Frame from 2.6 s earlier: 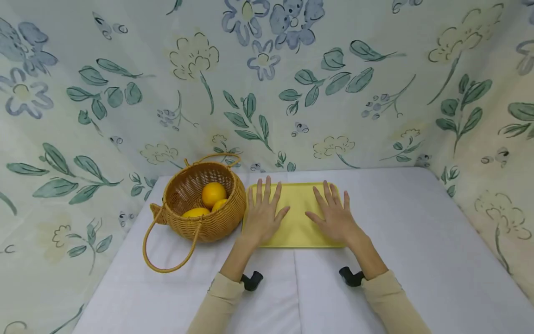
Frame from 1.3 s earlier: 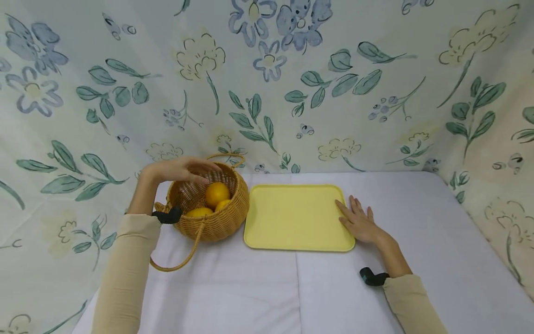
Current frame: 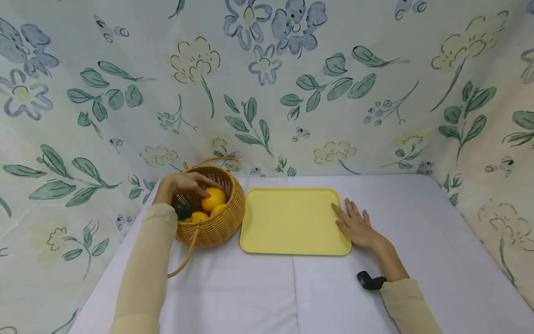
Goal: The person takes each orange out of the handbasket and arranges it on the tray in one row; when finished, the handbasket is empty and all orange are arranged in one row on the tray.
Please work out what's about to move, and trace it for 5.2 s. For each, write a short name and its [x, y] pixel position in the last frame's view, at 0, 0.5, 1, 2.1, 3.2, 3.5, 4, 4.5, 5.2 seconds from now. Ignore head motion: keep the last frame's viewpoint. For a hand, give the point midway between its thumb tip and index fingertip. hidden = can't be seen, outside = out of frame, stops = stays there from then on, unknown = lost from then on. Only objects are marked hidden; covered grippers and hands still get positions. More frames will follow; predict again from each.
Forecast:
orange: [213, 199] [213, 199] [214, 199] [200, 174] [281, 187] [270, 194] [263, 195] [265, 198] [262, 193]
left hand: [220, 194] [220, 193] [222, 194] [210, 168] [290, 183] [282, 191] [273, 187] [273, 190] [268, 185]

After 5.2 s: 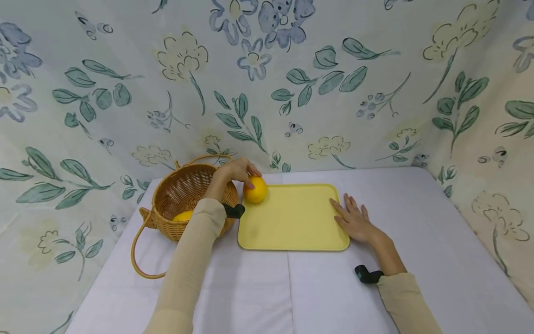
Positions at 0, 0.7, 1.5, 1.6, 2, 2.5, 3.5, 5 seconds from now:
left hand: [262, 182] [264, 181] [265, 180] [266, 180] [267, 178] [258, 158] [211, 176] [215, 202]

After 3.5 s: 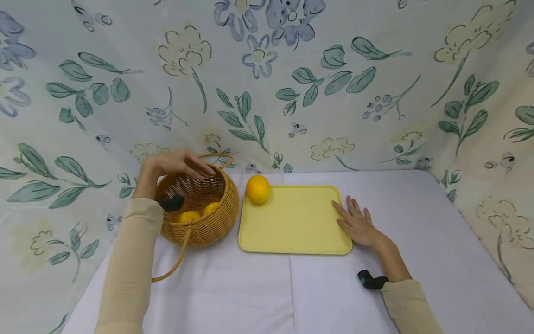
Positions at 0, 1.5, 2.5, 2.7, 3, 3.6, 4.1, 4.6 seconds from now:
left hand: [211, 176] [215, 202] [217, 205] [217, 205] [217, 208] [215, 206] [215, 206] [217, 198]

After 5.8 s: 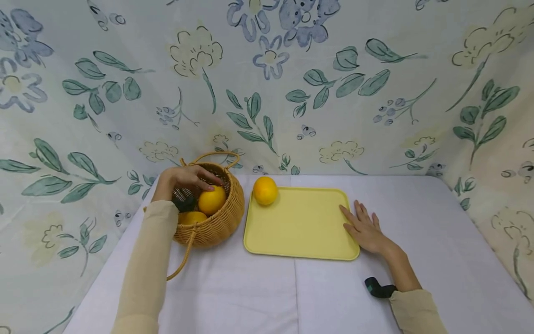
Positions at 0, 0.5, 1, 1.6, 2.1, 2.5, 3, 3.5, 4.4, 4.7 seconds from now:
orange: [212, 199] [215, 196] [217, 195] [215, 194] [216, 193] [218, 195] [217, 196] [208, 188] [224, 155] [242, 156]
left hand: [222, 188] [221, 188] [225, 188] [219, 185] [216, 186] [225, 188] [226, 190] [216, 181] [223, 148] [244, 149]

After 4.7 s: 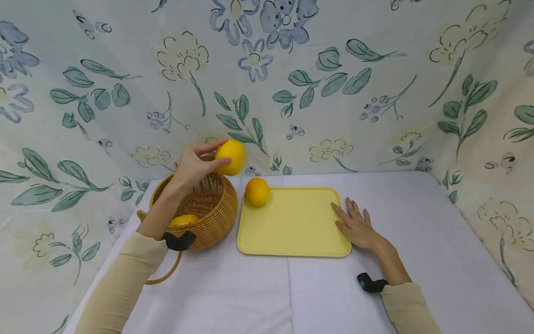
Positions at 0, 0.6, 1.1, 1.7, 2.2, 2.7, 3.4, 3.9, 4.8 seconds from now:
orange: [230, 158] [275, 174] [289, 191] [284, 192] [283, 192] stops
left hand: [232, 150] [281, 168] [297, 186] [290, 186] [290, 189] [285, 187] stops

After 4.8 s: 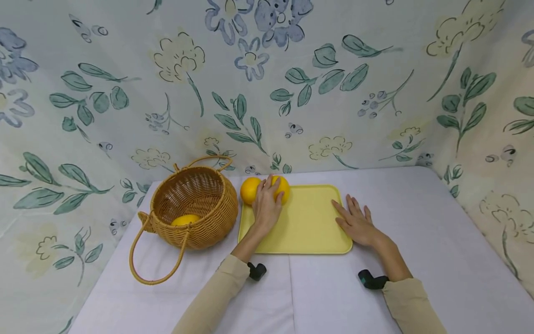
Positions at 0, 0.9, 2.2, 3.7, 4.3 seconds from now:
left hand: [286, 185] [283, 184] [199, 155] [207, 204] [201, 218]

